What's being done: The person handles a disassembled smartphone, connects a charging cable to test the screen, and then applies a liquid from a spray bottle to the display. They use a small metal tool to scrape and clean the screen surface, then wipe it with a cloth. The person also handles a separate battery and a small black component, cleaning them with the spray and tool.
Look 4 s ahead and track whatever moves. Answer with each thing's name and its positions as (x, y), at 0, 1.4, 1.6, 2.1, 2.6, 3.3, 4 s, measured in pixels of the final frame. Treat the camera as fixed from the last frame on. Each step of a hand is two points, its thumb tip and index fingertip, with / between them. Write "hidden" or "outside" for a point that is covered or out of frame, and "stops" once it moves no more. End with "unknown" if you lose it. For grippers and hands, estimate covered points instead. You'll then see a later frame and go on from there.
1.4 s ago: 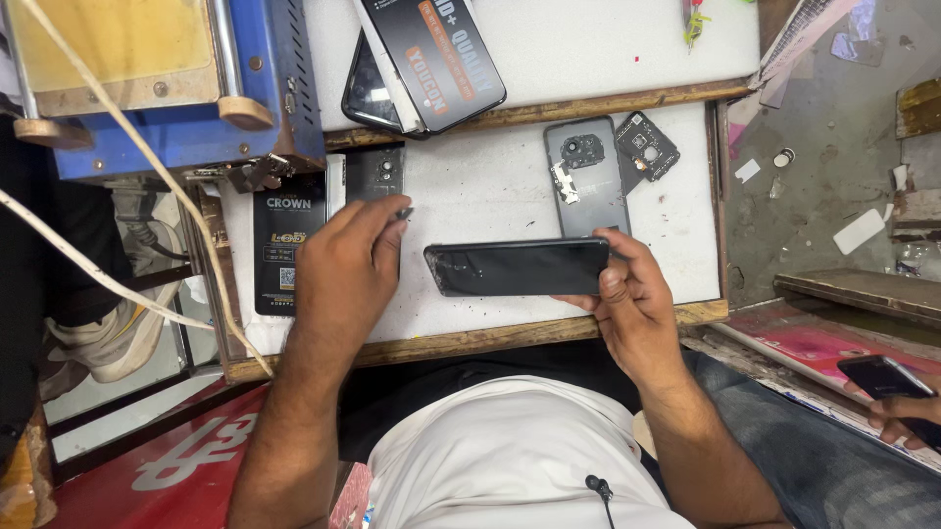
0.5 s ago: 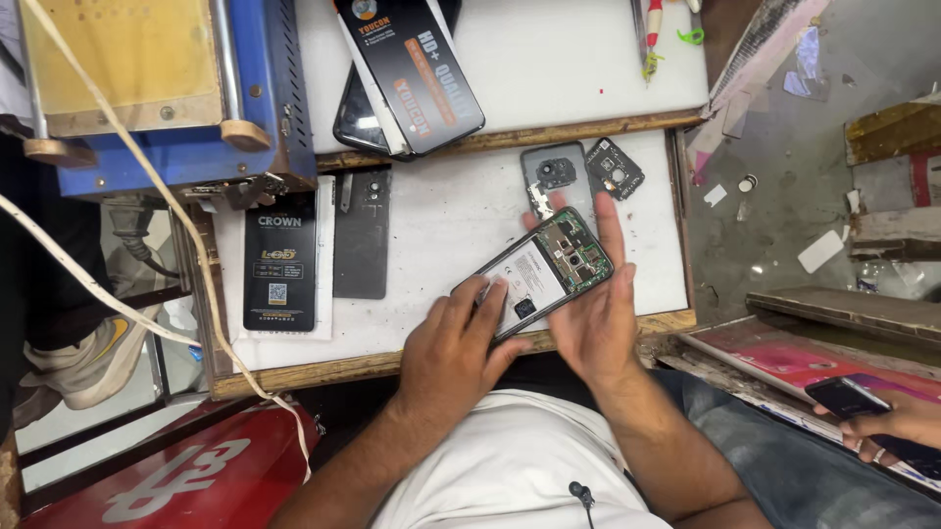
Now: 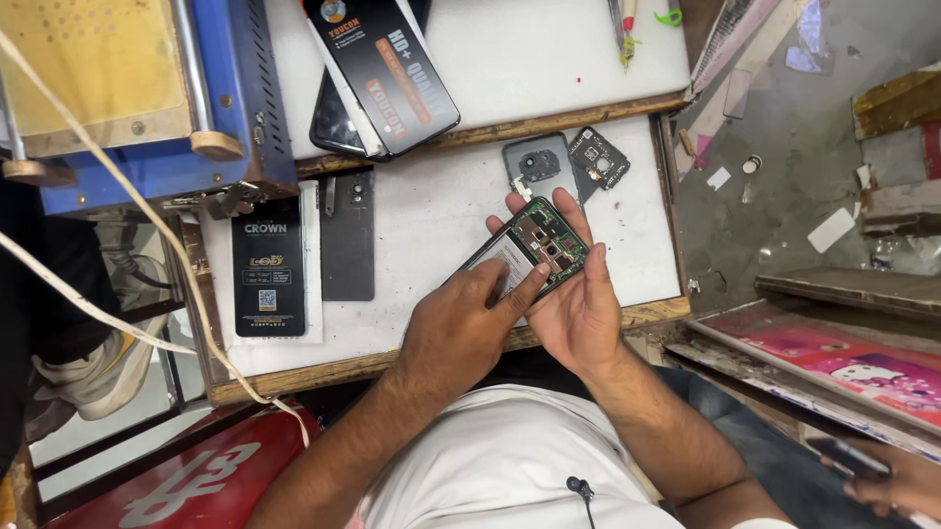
black smartphone with cracked screen: (526, 254) (510, 240) (516, 245) (531, 251) (555, 261) (564, 268) (534, 231)
left hand: (506, 309)/(545, 268) (441, 289)/(441, 250) (448, 294)/(430, 236) (444, 296)/(431, 252) (490, 331)/(485, 324) (492, 341)/(486, 338) (397, 323)/(371, 294)
right hand: (605, 243)/(555, 191) (543, 245)/(530, 236) (543, 257)/(534, 226) (544, 267)/(537, 235) (632, 263)/(575, 183) (635, 286)/(588, 190) (508, 286)/(522, 221)

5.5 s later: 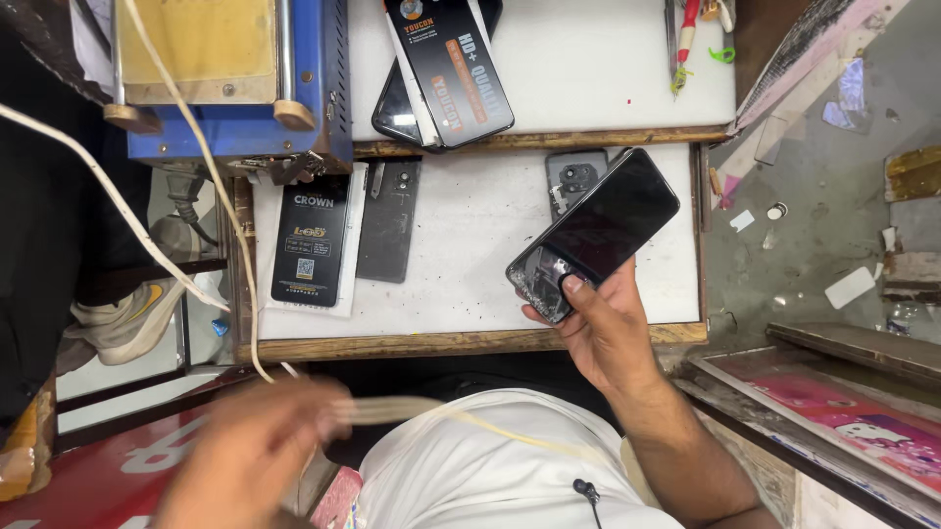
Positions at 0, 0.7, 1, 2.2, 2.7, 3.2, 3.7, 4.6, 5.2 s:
black smartphone with cracked screen: (593, 235) (623, 235) (628, 230) (631, 228) (607, 227) (576, 239) (560, 242) (554, 246) (548, 247)
cream charging cable: (253, 345) (256, 373) (253, 373) (268, 370) (270, 367) (228, 234) (229, 228) (230, 223) (224, 237)
left hand: (330, 421)/(343, 398) (460, 227)/(468, 186) (476, 239)/(490, 206) (524, 299)/(520, 279) (439, 407)/(436, 364) (515, 297)/(515, 273) (496, 293)/(498, 290) (493, 301)/(495, 297) (487, 304)/(490, 302)
right hand: (569, 278)/(590, 218) (597, 274)/(625, 212) (602, 270)/(634, 210) (593, 266)/(628, 214) (575, 269)/(595, 222) (550, 292)/(568, 231) (566, 275)/(549, 258) (561, 275)/(545, 261) (556, 275)/(541, 259)

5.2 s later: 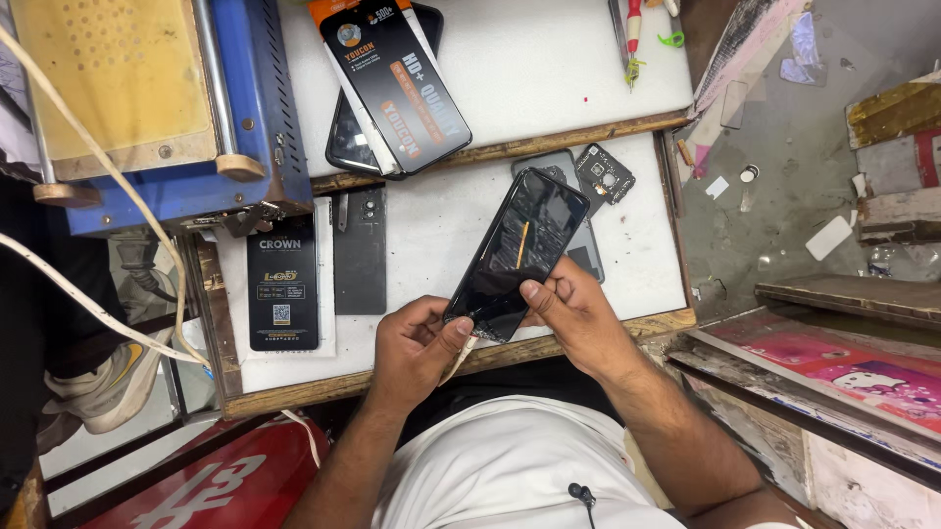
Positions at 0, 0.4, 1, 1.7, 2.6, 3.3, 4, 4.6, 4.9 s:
black smartphone with cracked screen: (518, 256) (514, 256) (518, 254) (518, 250) (505, 281) (506, 274) (485, 259) (486, 249) (494, 247)
gray phone back cover with square camera cutout: (550, 168) (550, 168) (550, 168) (550, 168) (550, 168) (550, 168) (567, 219) stops
left hand: (465, 322)/(468, 319) (465, 328)/(466, 322) (460, 321)/(464, 310) (463, 319)/(467, 309) (458, 322)/(465, 317) (455, 319)/(465, 311) (437, 309)/(448, 296) (443, 310)/(451, 285) (454, 315)/(454, 282)
right hand: (529, 284)/(512, 268) (526, 281)/(511, 270) (524, 289)/(513, 266) (531, 279)/(512, 266) (560, 242)/(548, 225) (566, 234)/(551, 215) (573, 288)/(597, 225) (502, 292)/(497, 248) (509, 292)/(505, 245)

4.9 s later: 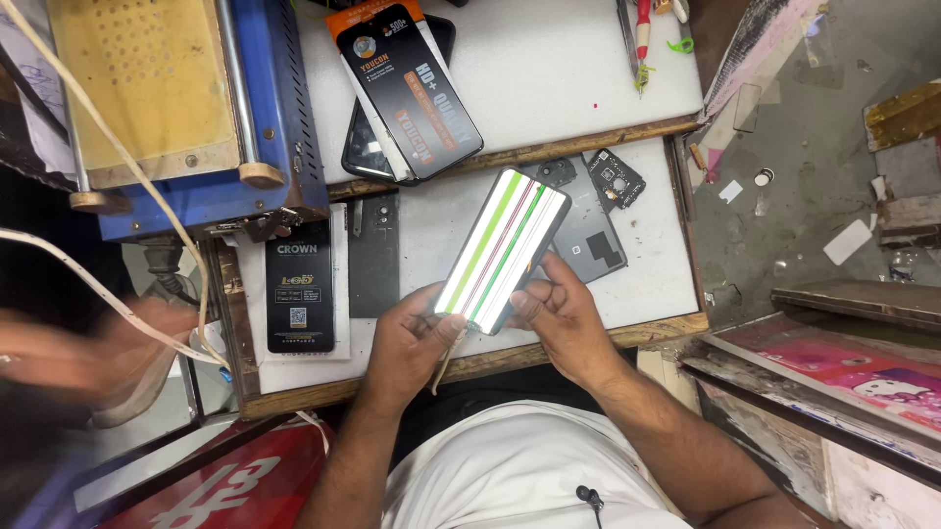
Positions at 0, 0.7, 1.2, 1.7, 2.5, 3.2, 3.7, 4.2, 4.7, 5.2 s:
cream charging cable: (203, 301) (207, 314) (203, 321) (207, 314) (203, 310) (188, 317) (192, 321) (191, 301) stops
left hand: (462, 318)/(462, 285) (461, 325)/(465, 277) (454, 321)/(460, 277) (456, 322)/(460, 276) (454, 326)/(457, 277) (451, 335)/(451, 284) (445, 331)/(446, 282) (448, 335)/(452, 285) stops

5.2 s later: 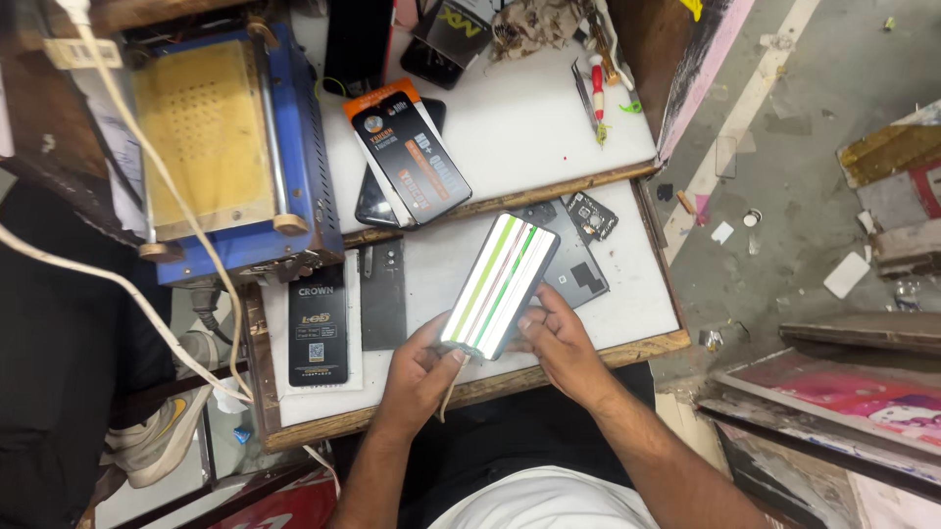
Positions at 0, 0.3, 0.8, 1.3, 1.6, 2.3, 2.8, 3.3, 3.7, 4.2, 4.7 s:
black smartphone with cracked screen: (500, 287) (501, 285) (498, 286) (483, 306) (487, 330) stops
cream charging cable: (238, 316) (244, 324) (241, 329) (242, 341) (257, 327) stops
small metal blade tool: hidden hidden hidden hidden hidden (317, 256) (290, 274) (279, 294) (311, 287) (304, 276) (339, 336)
left hand: (463, 354)/(467, 310) (464, 354)/(468, 311) (462, 355)/(463, 313) (423, 359)/(430, 320) (410, 369)/(411, 332) (321, 265)/(300, 255) (291, 279)/(271, 271) (276, 295)/(265, 309) (326, 286)/(305, 292) (307, 275)/(292, 277) (360, 300)/(359, 295)
right hand: (524, 319)/(512, 282) (524, 320)/(515, 281) (522, 318)/(508, 283) (541, 308)/(558, 249) (536, 310)/(534, 282) (541, 303)/(534, 283) (563, 301)/(547, 290) (552, 303)/(539, 286) (547, 301)/(537, 284) (551, 303)/(539, 286) (557, 300)/(540, 289)

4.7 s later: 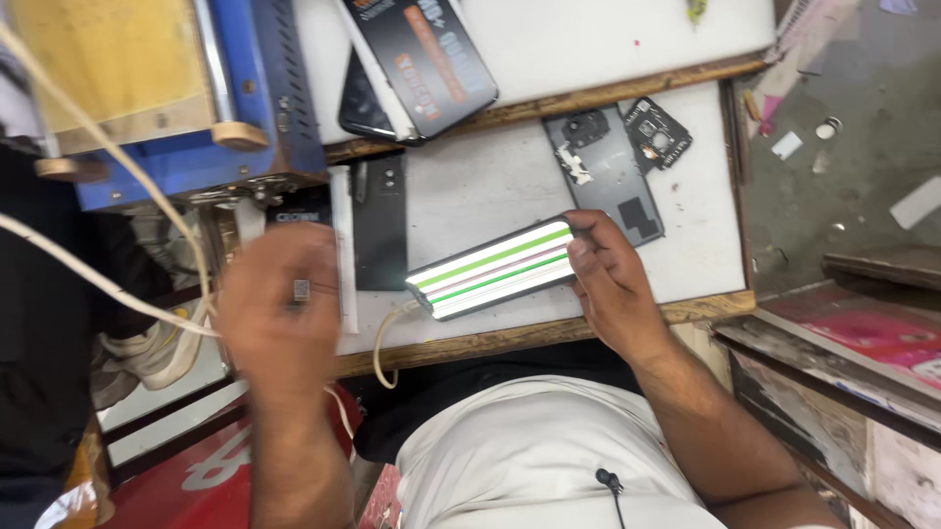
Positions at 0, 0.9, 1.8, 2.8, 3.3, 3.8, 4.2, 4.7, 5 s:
black smartphone with cracked screen: (493, 269) (534, 257) (544, 257) (547, 259) (501, 265) (552, 262) (553, 265) (495, 257) (496, 262)
small metal blade tool: (300, 291) (488, 263) hidden hidden (546, 219) (514, 229) (490, 236) (464, 245) (473, 241)
left hand: (327, 243)/(324, 238) (515, 243)/(527, 220) (520, 249)/(537, 222) (528, 252)/(556, 216) (547, 257)/(556, 219) (530, 255)/(533, 241) (551, 248)/(535, 242) (470, 255)/(468, 249) (477, 253)/(478, 249)
right hand: (580, 245)/(559, 227) (582, 244)/(554, 231) (579, 246)/(555, 228) (581, 246)/(558, 232) (578, 247)/(559, 228) (571, 248)/(555, 225) (576, 246)/(555, 232) (529, 286)/(557, 178) (519, 306)/(550, 202)

